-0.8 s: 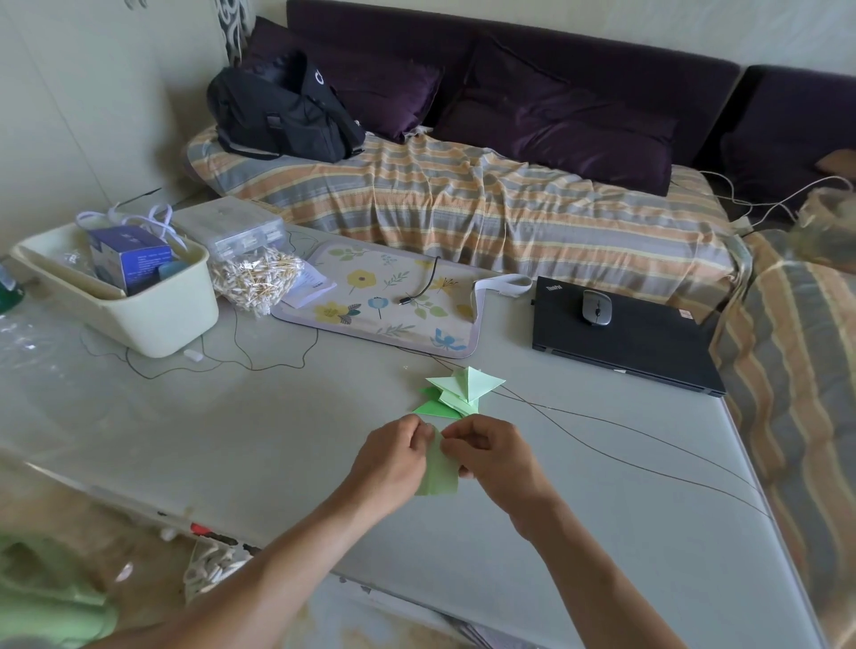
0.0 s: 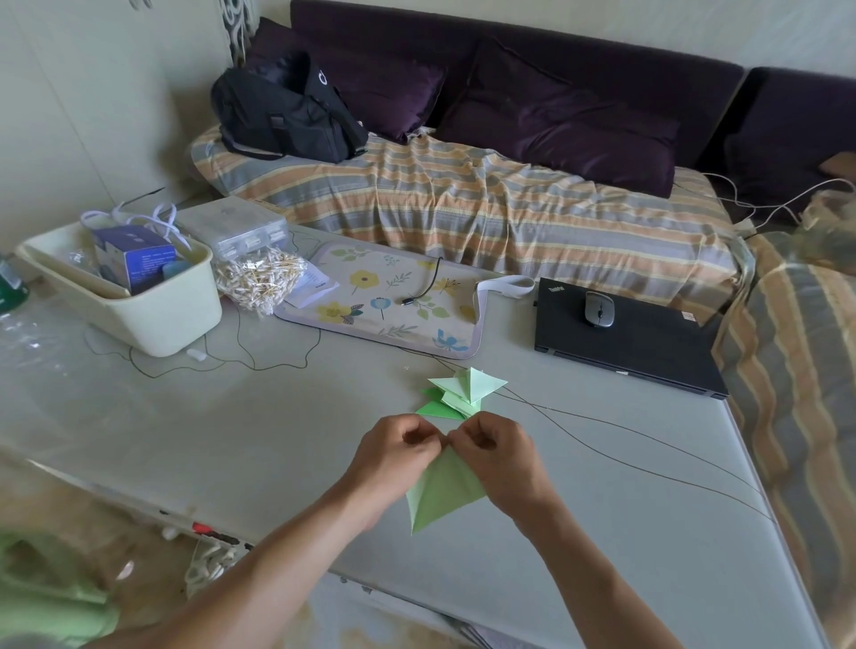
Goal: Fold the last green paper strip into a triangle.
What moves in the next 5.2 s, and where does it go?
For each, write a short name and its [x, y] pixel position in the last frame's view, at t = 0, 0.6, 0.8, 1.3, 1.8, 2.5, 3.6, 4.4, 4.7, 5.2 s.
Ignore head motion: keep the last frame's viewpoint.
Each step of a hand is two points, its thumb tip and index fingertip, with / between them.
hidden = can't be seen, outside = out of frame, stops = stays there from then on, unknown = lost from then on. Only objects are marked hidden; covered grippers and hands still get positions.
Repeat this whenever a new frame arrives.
light green folded paper: [441, 487] [438, 478] [439, 474] [445, 472] [438, 476] [447, 484] [443, 480] [442, 471] [440, 483] [441, 461]
left hand: [438, 440]/[446, 444] [424, 432]/[433, 446] [421, 424]/[432, 437] [435, 448]/[436, 440] [427, 425]/[429, 433] [436, 437]/[434, 441] [428, 452]/[435, 452] [432, 438]/[430, 440] [430, 454]/[430, 455] [421, 427]/[422, 434]
right hand: [454, 434]/[459, 449] [442, 449]/[444, 446] [440, 442]/[429, 445] [449, 430]/[448, 439] [444, 445]/[447, 456] [434, 440]/[441, 458] [446, 454]/[450, 460] [458, 450]/[457, 454] [448, 455]/[445, 459] [462, 443]/[460, 448]

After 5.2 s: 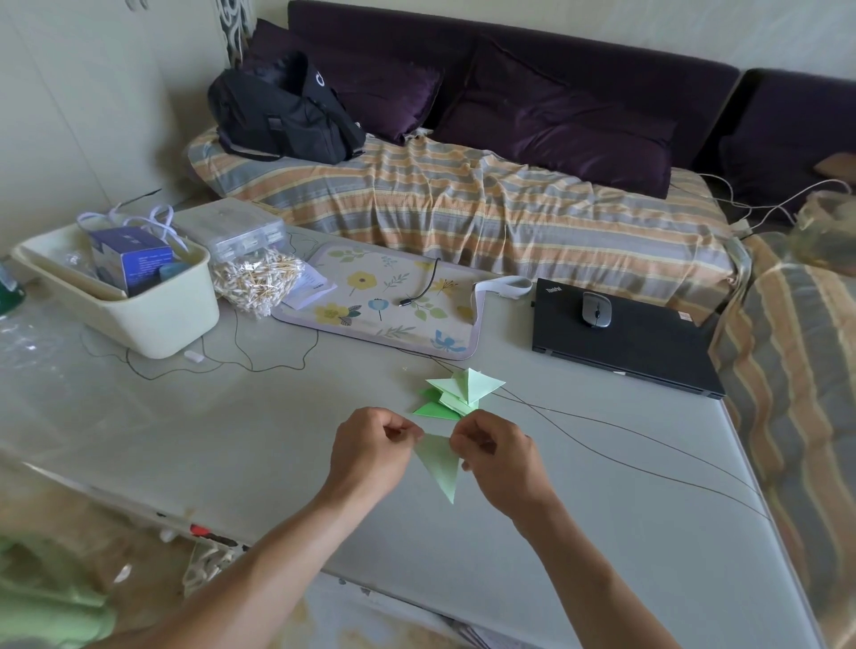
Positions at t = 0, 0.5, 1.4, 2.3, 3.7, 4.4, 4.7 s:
light green folded paper: [439, 462] [439, 441] [432, 459] [432, 479] [430, 460] [422, 430] [458, 396]
left hand: [419, 428]/[419, 435] [423, 418]/[420, 428] [425, 440]/[426, 446] [432, 462]/[428, 456] [402, 444]/[409, 449] [401, 436]/[404, 451] [394, 421]/[407, 426]
right hand: [460, 443]/[457, 448] [463, 436]/[458, 441] [461, 438]/[457, 447] [441, 456]/[439, 461] [469, 449]/[461, 454] [458, 453]/[453, 456] [477, 435]/[472, 436]

